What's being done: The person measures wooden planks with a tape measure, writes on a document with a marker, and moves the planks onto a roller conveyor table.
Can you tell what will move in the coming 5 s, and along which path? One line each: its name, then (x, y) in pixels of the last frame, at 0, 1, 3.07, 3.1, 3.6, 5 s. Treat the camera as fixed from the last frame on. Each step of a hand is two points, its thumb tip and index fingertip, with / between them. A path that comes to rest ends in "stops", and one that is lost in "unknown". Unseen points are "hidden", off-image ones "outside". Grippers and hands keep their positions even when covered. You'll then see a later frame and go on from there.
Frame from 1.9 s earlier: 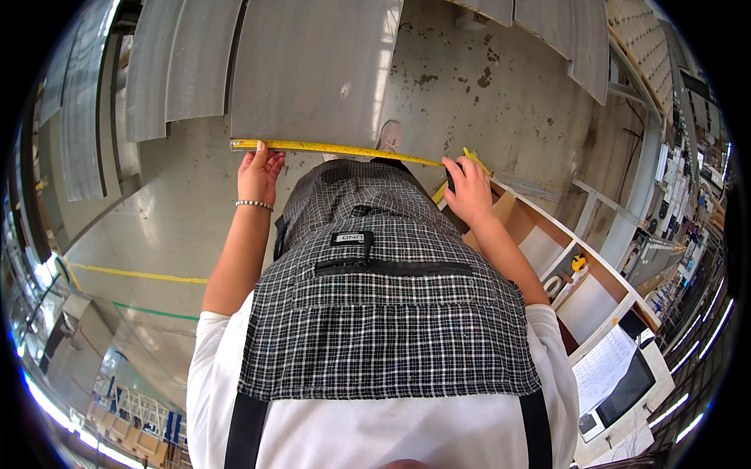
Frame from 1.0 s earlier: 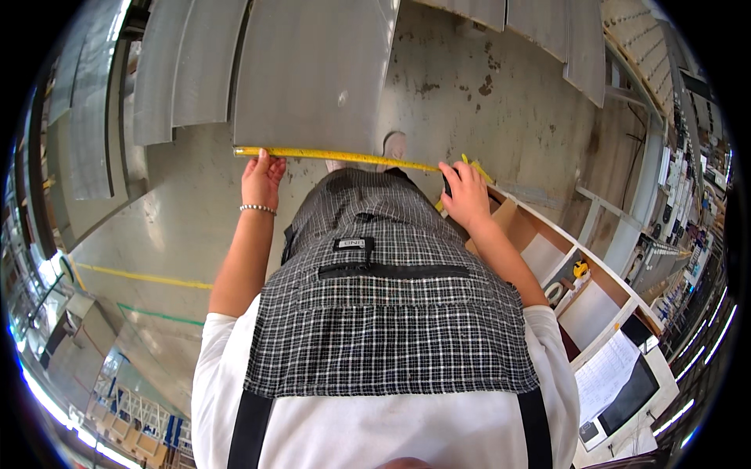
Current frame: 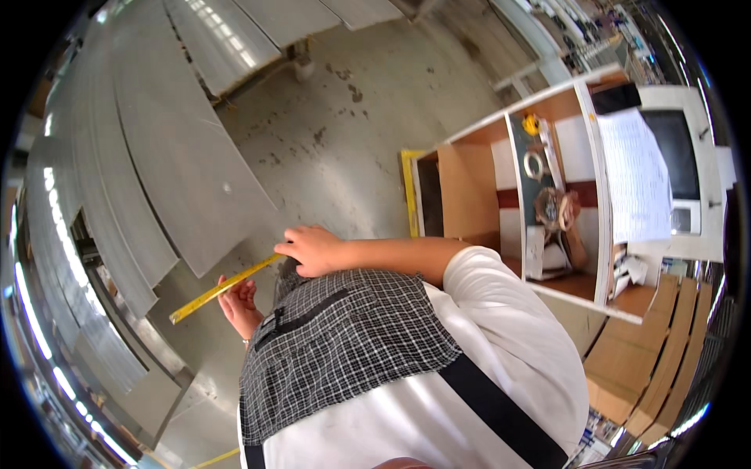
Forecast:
black tape measure with yellow strap: (289, 250) (335, 314) (313, 253) (316, 254) (439, 258) hidden
black and yellow tape measure: hidden (421, 273) (612, 221) (613, 221) (608, 226) hidden
left hand: (225, 293)/(227, 276) (329, 292)/(337, 302) (308, 233)/(316, 245) (313, 234)/(319, 246) (430, 221)/(437, 223) (237, 237)/(245, 239)
right hand: (303, 267)/(282, 250) (400, 303)/(407, 297) (612, 233)/(618, 216) (613, 234)/(619, 217) (448, 282)/(455, 248) (317, 108)/(309, 97)

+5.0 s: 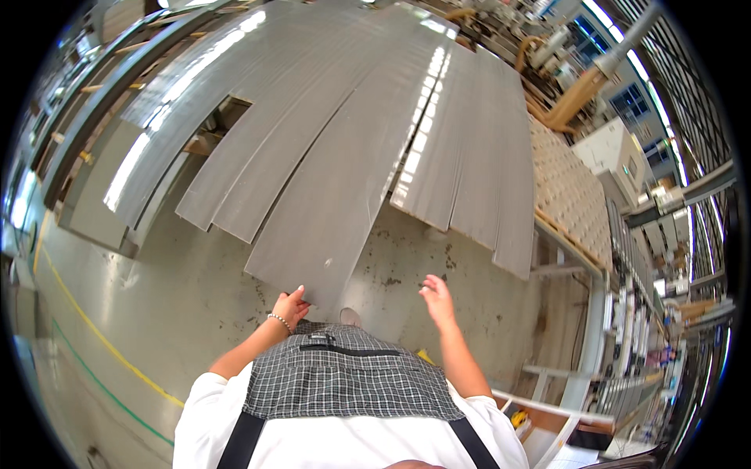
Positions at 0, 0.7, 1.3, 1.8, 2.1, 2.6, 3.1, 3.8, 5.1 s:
long wide grey plank: (346, 164) (300, 229) (211, 247) (164, 151) (151, 121) (136, 123) (137, 116) (156, 93) (116, 112)
left hand: (299, 287)/(298, 292) (222, 427)/(223, 425) (152, 442)/(161, 441) (116, 387)/(126, 395) (99, 351)/(109, 362) (85, 327)/(94, 339) (77, 309)/(85, 319) (118, 221)/(124, 227) (128, 217)/(129, 230)
right hand: (424, 289)/(429, 277) (378, 187)/(361, 194) (318, 196)/(306, 205) (242, 138)/(236, 151) (213, 122)/(212, 138) (203, 136)/(197, 150) (186, 154)/(177, 163) (189, 161)/(177, 167) (187, 152)/(192, 167)

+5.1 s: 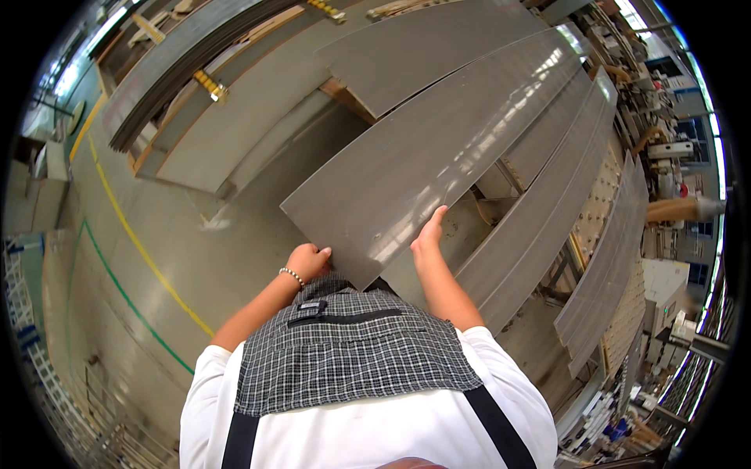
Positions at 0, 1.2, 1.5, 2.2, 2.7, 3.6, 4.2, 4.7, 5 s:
long wide grey plank: (434, 147) (481, 121) (566, 49) stops
shorter wide grey plank: hidden (419, 38) (368, 80) (377, 126) (432, 148) (434, 147) (468, 106) stops
left hand: (329, 249)/(324, 265) (305, 104)/(293, 114) (228, 235)/(222, 239) (252, 300)/(247, 302) (302, 280)/(281, 286) (352, 247)/(331, 259) (232, 306)/(229, 312) (157, 229)/(154, 233) (114, 169)/(115, 175)
right hand: (447, 204)/(428, 206) (434, 209)/(429, 239) (417, 153)/(405, 169) (432, 131)/(429, 129) (487, 161)/(481, 161) (483, 149)/(488, 155) unknown

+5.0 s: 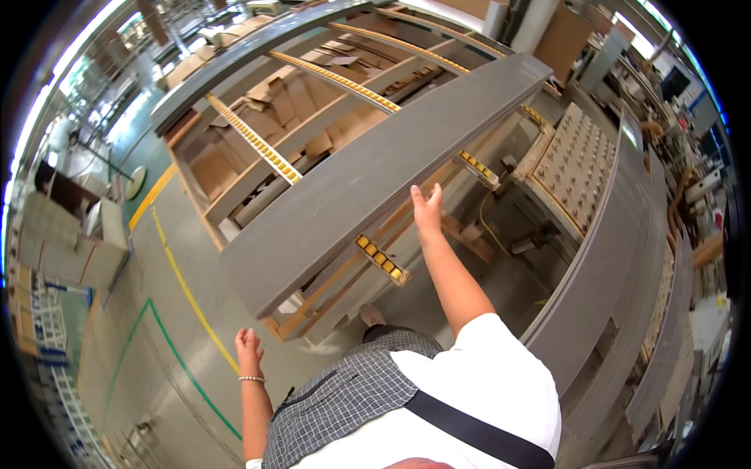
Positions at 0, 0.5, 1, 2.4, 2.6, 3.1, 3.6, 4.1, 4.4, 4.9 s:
long wide grey plank: (628, 141) (628, 141) (628, 141) (628, 141) (628, 141) (628, 141) (675, 250) (672, 245) (662, 231) (620, 211)
shorter wide grey plank: (593, 270) (593, 270) (593, 270) (593, 270) (593, 270) (593, 270) (572, 304) (532, 291) (503, 291) (420, 302)
stack of narrow grey planks: (387, 176) (366, 180) (367, 186) (267, 60) stops
left hand: (252, 331)/(246, 329) (237, 271)/(245, 266) (238, 303)/(239, 295) (248, 320)/(248, 313) (261, 318)/(263, 310) (339, 378)/(339, 371) (433, 405)/(428, 394) (431, 369)/(426, 366) (388, 361)/(381, 356) (263, 369)/(277, 364)
right hand: (415, 190)/(431, 187) (408, 173)/(417, 178) (400, 184)/(406, 184) (364, 223)/(380, 209) (463, 271)/(478, 263) (554, 405)/(560, 402) (534, 403)/(524, 395) (464, 396)/(457, 390) (450, 383)/(444, 374) (488, 311)/(491, 311)

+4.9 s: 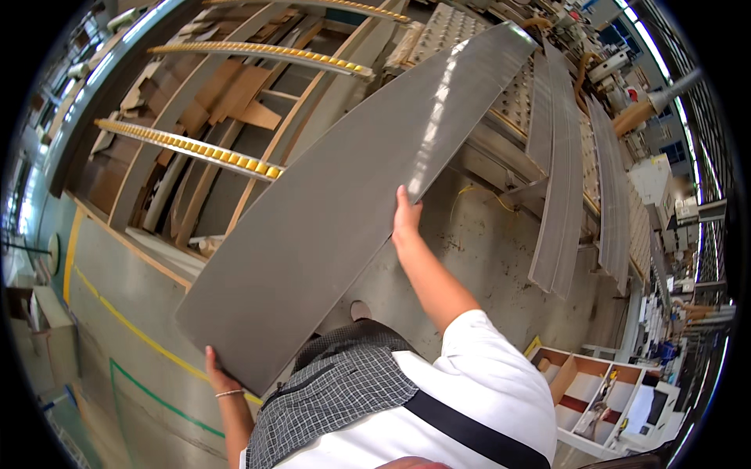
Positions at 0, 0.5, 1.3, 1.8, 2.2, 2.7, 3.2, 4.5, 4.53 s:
long wide grey plank: (505, 45) (407, 15) outside outside hidden hidden hidden hidden hidden
shorter wide grey plank: (334, 205) (284, 218) (188, 198) (135, 152) (90, 155) (90, 155) hidden hidden hidden
left hand: (208, 344)/(221, 334) (184, 402)/(193, 393) (152, 375)/(162, 366) (107, 305)/(119, 304) (238, 377)/(241, 384) (218, 340)/(214, 337) (345, 347)/(341, 342) (529, 286)/(521, 281) (527, 287)/(518, 283)
right hand: (408, 188)/(413, 192) (315, 260)/(342, 256) (236, 228)/(255, 211) (222, 260)/(236, 226) (251, 276)/(261, 244) (320, 314)/(326, 278) (491, 391)/(498, 378) (562, 398)/(564, 395) (565, 397)/(567, 394)

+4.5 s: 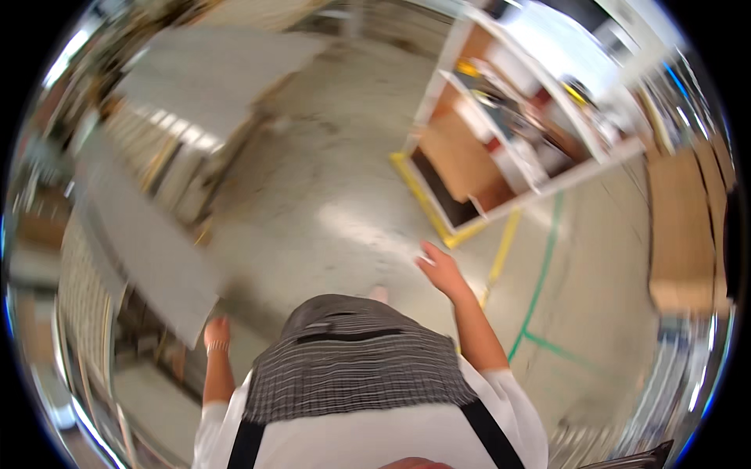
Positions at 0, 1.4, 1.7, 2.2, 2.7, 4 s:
black tape measure with yellow strap: hidden (493, 93) (478, 100) (434, 97) (401, 116) hidden
left hand: (229, 317)/(227, 324) (310, 181)/(306, 183) (312, 191)/(307, 192) (350, 139)/(346, 138) (393, 97)/(405, 110) (328, 118)/(337, 129)
right hand: (418, 263)/(423, 244) (474, 97)/(479, 91) (473, 101)/(482, 92) (431, 103)/(435, 85) (400, 126)/(399, 98) (312, 142)/(314, 138)

